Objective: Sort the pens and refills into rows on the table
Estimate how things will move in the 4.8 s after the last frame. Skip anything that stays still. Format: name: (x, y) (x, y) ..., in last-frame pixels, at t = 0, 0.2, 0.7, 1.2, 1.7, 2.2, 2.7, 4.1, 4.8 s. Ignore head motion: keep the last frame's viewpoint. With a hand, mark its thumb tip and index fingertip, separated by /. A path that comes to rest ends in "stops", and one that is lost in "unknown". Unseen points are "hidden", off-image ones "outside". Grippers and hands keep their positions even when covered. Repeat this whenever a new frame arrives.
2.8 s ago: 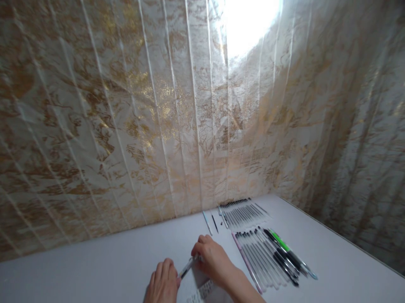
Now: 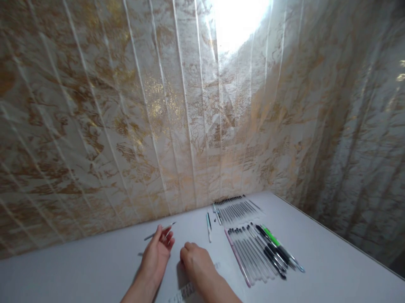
grey pen: (149, 248) (148, 246) (152, 251) (158, 252) (157, 251) (159, 252) (171, 240) (207, 289) (203, 292)
right hand: (186, 261)/(181, 261) (180, 258)/(178, 256) (178, 249)/(177, 248) (180, 243)/(182, 262) (177, 248)/(181, 258) (177, 253)/(180, 260) (181, 246)/(184, 254) (185, 300)/outside (184, 300)/outside

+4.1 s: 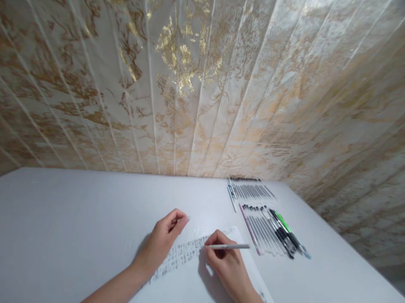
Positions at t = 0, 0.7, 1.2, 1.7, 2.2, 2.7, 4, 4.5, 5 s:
grey pen: (228, 247) (224, 248) (224, 247) (222, 248) (223, 247) (233, 243) (302, 220) (302, 230) (303, 240)
light blue pen: (232, 199) (232, 199) (232, 199) (232, 199) (232, 199) (232, 199) (232, 199) (232, 199) (222, 198)
paper sheet with handwriting: (197, 274) (197, 274) (197, 274) (197, 274) (197, 274) (197, 274) (212, 265) (198, 254) (198, 254)
left hand: (189, 218)/(185, 227) (185, 216)/(191, 213) (186, 218)/(189, 213) (186, 219)/(188, 214) (186, 219)/(188, 217) (190, 223)/(192, 228) (205, 281)/(217, 258) (219, 291)/(223, 265) (207, 264)/(212, 249)
right hand: (206, 248)/(208, 253) (205, 248)/(205, 252) (204, 250)/(207, 255) (205, 250)/(207, 256) (206, 250)/(209, 256) (210, 238)/(208, 240) (307, 226)/(298, 222) (283, 215)/(277, 209) (225, 201)/(225, 201)

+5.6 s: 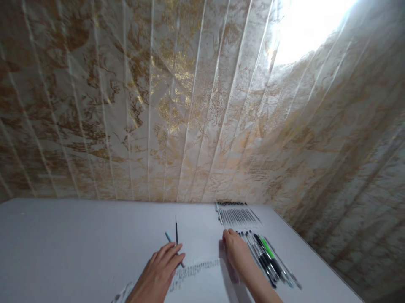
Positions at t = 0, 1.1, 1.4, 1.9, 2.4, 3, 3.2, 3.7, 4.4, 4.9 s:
light blue pen: (175, 250) (151, 248) (151, 245) (151, 247) (153, 252) (148, 245) (148, 245) (142, 247) (146, 250) (157, 257)
black ink refill: (177, 230) (177, 230) (177, 230) (177, 230) (177, 230) (171, 228) (165, 226) (184, 233) (186, 236) (176, 249)
translucent blue pen cap: hidden hidden hidden (195, 232) (190, 243) stops
small silver pen tip: hidden hidden hidden (217, 228) (211, 228) (202, 237) (202, 237) (202, 237) (202, 237) (196, 239)
left hand: (169, 269)/(187, 257) (158, 248)/(165, 248) (154, 245)/(161, 245) (154, 245)/(161, 245) (161, 249)/(167, 252) (157, 243)/(163, 240) (158, 242)/(162, 241) (157, 243)/(160, 243) (162, 245)/(165, 245) (171, 253)/(174, 254)
right hand: (229, 243)/(224, 244) (217, 216)/(208, 210) (211, 218)/(205, 217) (199, 227)/(195, 221) (214, 232)/(206, 228) (174, 236)/(176, 232) (172, 233)/(172, 230) (201, 229)/(199, 232) (201, 231)/(201, 236) (188, 239)/(185, 239)

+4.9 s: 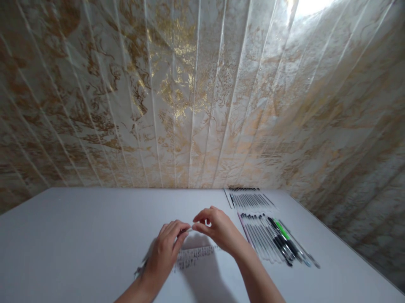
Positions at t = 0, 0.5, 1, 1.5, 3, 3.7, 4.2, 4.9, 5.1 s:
light blue pen: (173, 234) (174, 232) (174, 231) (175, 231) (172, 229) (244, 248) (222, 268) stops
small silver pen tip: (209, 219) (203, 220) (196, 222) (191, 226) (191, 228) hidden hidden hidden hidden
left hand: (186, 231)/(189, 232) (184, 230)/(188, 228) (183, 229)/(187, 228) (183, 230)/(188, 229) (185, 231)/(188, 233) (198, 229)/(210, 222) (197, 225)/(201, 226) stops

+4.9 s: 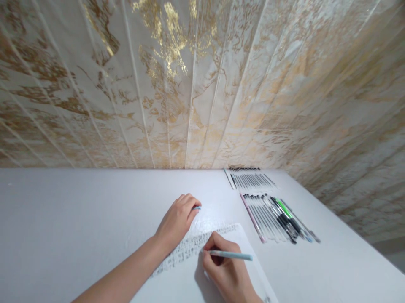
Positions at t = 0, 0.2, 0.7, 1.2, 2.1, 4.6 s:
light blue pen: (228, 255) (228, 254) (228, 254) (229, 252) (244, 243) (301, 219)
translucent blue pen cap: (197, 208) (198, 208) (197, 208) (198, 207) (208, 210) hidden
left hand: (197, 209)/(201, 210) (197, 209)/(201, 210) (198, 209)/(201, 211) (197, 209)/(201, 211) (210, 209)/(210, 206) unknown
right hand: (206, 255)/(208, 261) (205, 256)/(208, 261) (206, 255)/(209, 261) (206, 256)/(211, 262) (235, 230)/(227, 230) (228, 178)/(222, 179)

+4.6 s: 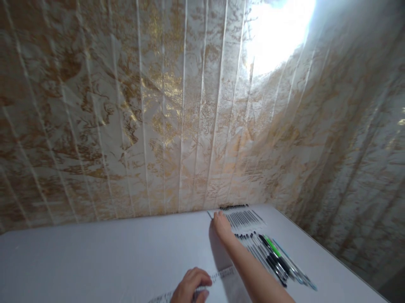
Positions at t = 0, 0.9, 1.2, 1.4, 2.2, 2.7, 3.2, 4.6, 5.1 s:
mint green pen: (211, 218) (172, 254) (173, 258) (172, 258) (173, 254) (169, 251) (160, 251) (162, 250) (164, 252)
black ink refill: (184, 244) (184, 244) (184, 244) (184, 244) (184, 244) (184, 244) hidden (196, 230) (197, 233)
right hand: (219, 219)/(213, 220) (218, 217)/(214, 215) (215, 222)/(210, 220) (220, 219)/(216, 216) (211, 235)/(207, 227) (203, 240)/(200, 234) unknown

